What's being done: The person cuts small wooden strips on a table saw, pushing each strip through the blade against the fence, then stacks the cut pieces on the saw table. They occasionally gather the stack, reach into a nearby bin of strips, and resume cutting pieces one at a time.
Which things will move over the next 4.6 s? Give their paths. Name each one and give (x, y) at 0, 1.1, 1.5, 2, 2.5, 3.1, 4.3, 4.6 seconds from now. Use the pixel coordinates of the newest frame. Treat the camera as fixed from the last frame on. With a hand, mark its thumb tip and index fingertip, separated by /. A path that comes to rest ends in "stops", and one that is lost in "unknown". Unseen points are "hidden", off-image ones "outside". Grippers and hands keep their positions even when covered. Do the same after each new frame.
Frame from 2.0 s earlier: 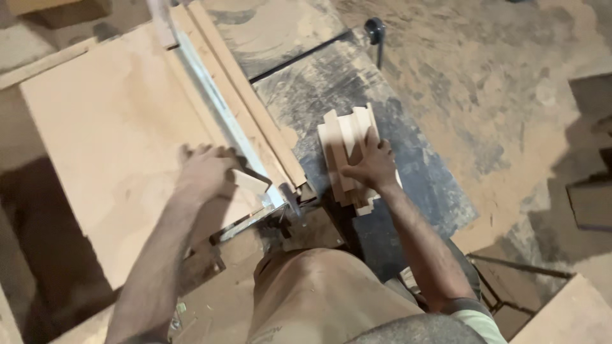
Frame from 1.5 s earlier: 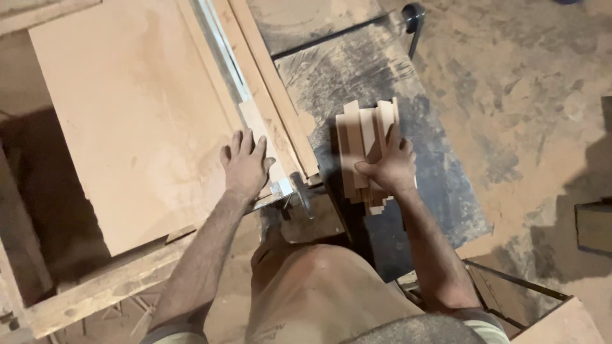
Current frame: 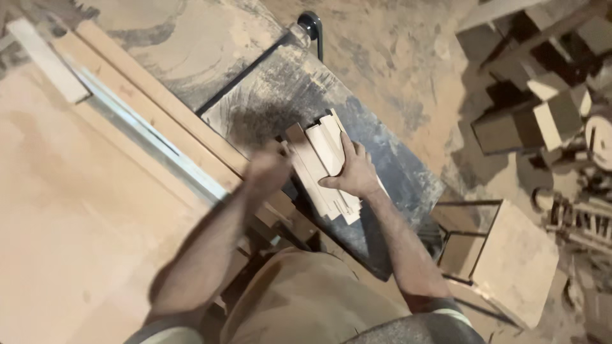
pale wooden strip: hidden (234, 224) (237, 233) (241, 213) (182, 166) (55, 55) (79, 77) (79, 77)
pale wooden strip: hidden hidden hidden hidden hidden hidden (215, 211) (235, 222)
left hand: (287, 156)/(276, 146) (213, 221)/(204, 212) (221, 239)/(215, 227) (247, 222)/(226, 200) (206, 190)/(177, 162) (105, 81)/(99, 75) (206, 197)/(191, 183) (222, 224)/(214, 201)
right hand: (323, 185)/(345, 133) (311, 179)/(323, 132) (313, 175)/(326, 131) (322, 178)/(339, 126) (331, 187)/(350, 135) (327, 187)/(349, 135) (314, 188)/(324, 140) (319, 185)/(333, 133)

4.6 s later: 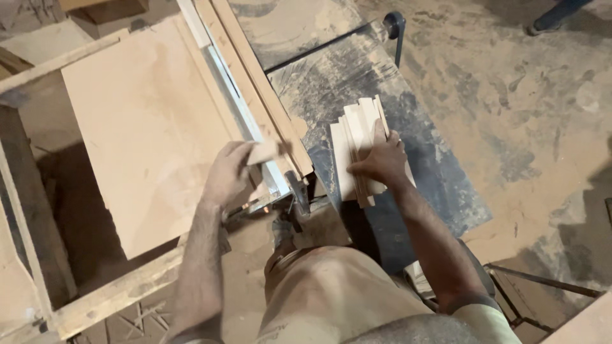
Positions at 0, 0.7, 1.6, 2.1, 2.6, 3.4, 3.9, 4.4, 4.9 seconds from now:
stack of pale wooden strips: (361, 150) (361, 150) (361, 150) (361, 150) (377, 154) stops
pale wooden strip: (252, 156) (264, 156) (203, 39) (200, 28) stops
pale wooden strip: hidden hidden hidden hidden (342, 163) (333, 161) (249, 162) (261, 154) (253, 139)
left hand: (251, 167)/(252, 145) (270, 159)/(259, 145) (211, 45)/(201, 36) (338, 154)/(333, 134) (349, 171)/(336, 143) (331, 165)/(318, 148) (247, 171)/(256, 150) (268, 155)/(262, 142) (261, 153)/(254, 136)
right hand: (350, 171)/(382, 127) (357, 178)/(392, 126) (355, 181)/(394, 136) (358, 172)/(394, 128) (359, 184)/(398, 132) (358, 185)/(391, 126) (360, 182)/(392, 125) (362, 187)/(396, 130) (362, 194)/(397, 138)

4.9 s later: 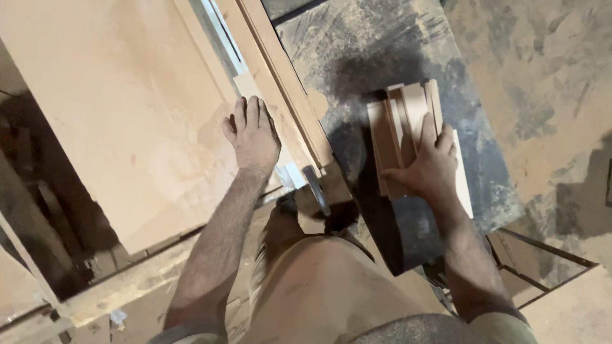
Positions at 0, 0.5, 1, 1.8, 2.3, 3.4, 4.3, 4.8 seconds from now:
stack of pale wooden strips: (406, 139) (406, 139) (406, 139) (412, 140) (408, 138) (420, 137) (417, 147) (417, 147)
pale wooden strip: (263, 119) (214, 18) (222, 13) outside stops
small wooden offcut: hidden hidden hidden hidden hidden hidden (395, 198) (485, 194)
left hand: (269, 123)/(259, 102) (230, 38)/(217, 18) outside (381, 139)/(367, 119) (376, 153)/(366, 145) (399, 136)/(371, 107) (381, 185)/(387, 196) (380, 203)/(381, 208)
right hand: (384, 177)/(433, 115) (386, 181)/(444, 128) (384, 170)/(447, 117) (468, 178)/(476, 176) (424, 161)/(425, 152) (441, 160)/(450, 141) (393, 247)/(408, 223) (408, 217)/(411, 197)

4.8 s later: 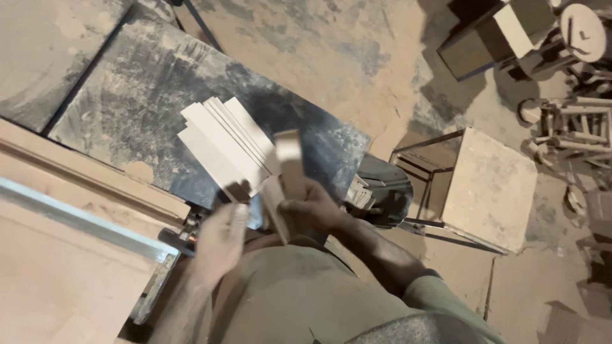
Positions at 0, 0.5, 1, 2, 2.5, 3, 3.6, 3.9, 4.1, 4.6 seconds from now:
stack of pale wooden strips: (228, 145) (228, 145) (228, 145) (228, 142) (230, 141) (230, 144) (255, 146) (289, 137) (290, 141) (293, 128)
small wooden offcut: (311, 141) (361, 85) stops
left hand: (243, 209)/(251, 211) (182, 331)/(188, 292) (193, 321)/(185, 283) (226, 178)/(223, 164) (235, 158)/(217, 150) (236, 153)/(215, 145) (283, 152)/(275, 141) (285, 149)/(290, 151) (273, 151)/(271, 142) (232, 165)/(189, 155)
right hand: (286, 200)/(280, 182) (316, 141)/(309, 141) (282, 155)/(279, 149) (229, 174)/(236, 150) (262, 139)/(262, 139) (244, 151)/(241, 142) (294, 138)/(306, 132) (288, 150)/(303, 129) (285, 157)/(307, 118) (287, 142)/(282, 120)

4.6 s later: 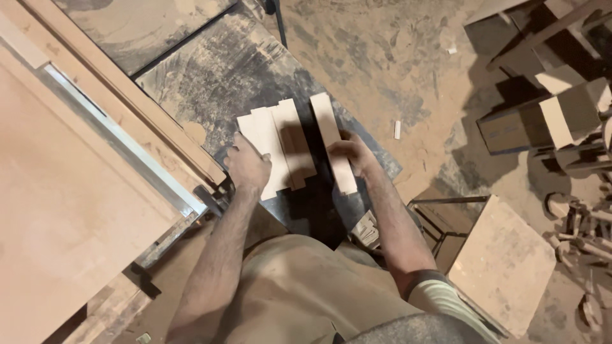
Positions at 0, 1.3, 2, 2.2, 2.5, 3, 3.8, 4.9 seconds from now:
stack of pale wooden strips: (333, 143) (289, 147) (339, 142) (335, 142) (334, 141) (327, 137) (316, 138) (315, 140)
pale wooden strip: hidden hidden hidden hidden hidden hidden (286, 150) (232, 180)
left hand: (270, 158)/(236, 138) (279, 147)/(264, 141) (331, 140)/(318, 133) (306, 151)/(288, 137) (293, 157)/(275, 133) (307, 158)/(280, 125) (295, 150)/(269, 129) (231, 190)/(226, 175)
right hand: (324, 152)/(325, 133) (288, 150)/(299, 139) (334, 155)/(356, 123) (319, 166)/(352, 127) (319, 162)/(350, 120) (314, 160)/(345, 119) (306, 161)/(334, 118) (303, 169)/(324, 121)

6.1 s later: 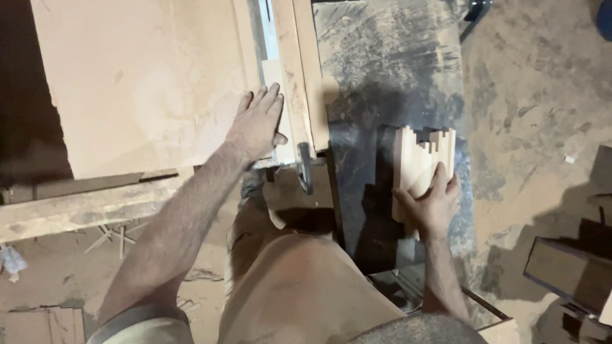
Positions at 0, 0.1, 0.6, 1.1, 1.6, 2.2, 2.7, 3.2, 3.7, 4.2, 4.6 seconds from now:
stack of pale wooden strips: (424, 177) (424, 180) (425, 184) (416, 178) (406, 163) (405, 156) (407, 156) (409, 162) (409, 164) (404, 157) (405, 154)
pale wooden strip: (278, 112) (279, 114) (272, 79) outside hidden hidden hidden hidden hidden hidden hidden
pale wooden strip: hidden hidden hidden hidden hidden (335, 98) (265, 94) (269, 101) (255, 23) outside hidden
left hand: (283, 143)/(278, 95) (283, 147)/(276, 96) (276, 116)/(270, 60) (256, 4)/outside (384, 139)/(372, 131) (327, 105)/(327, 105) (269, 91)/(266, 88) (271, 130)/(271, 86) (259, 63)/(257, 7) outside (390, 149)/(377, 144)
right hand: (397, 192)/(444, 165) (397, 195)/(444, 167) (399, 210)/(444, 180) (386, 196)/(437, 173) (379, 175)/(434, 154) (378, 164)/(426, 145) (378, 161)/(428, 140) (381, 171)/(429, 148) (383, 183)/(429, 158) (380, 175)/(430, 156) (377, 171)/(429, 145)

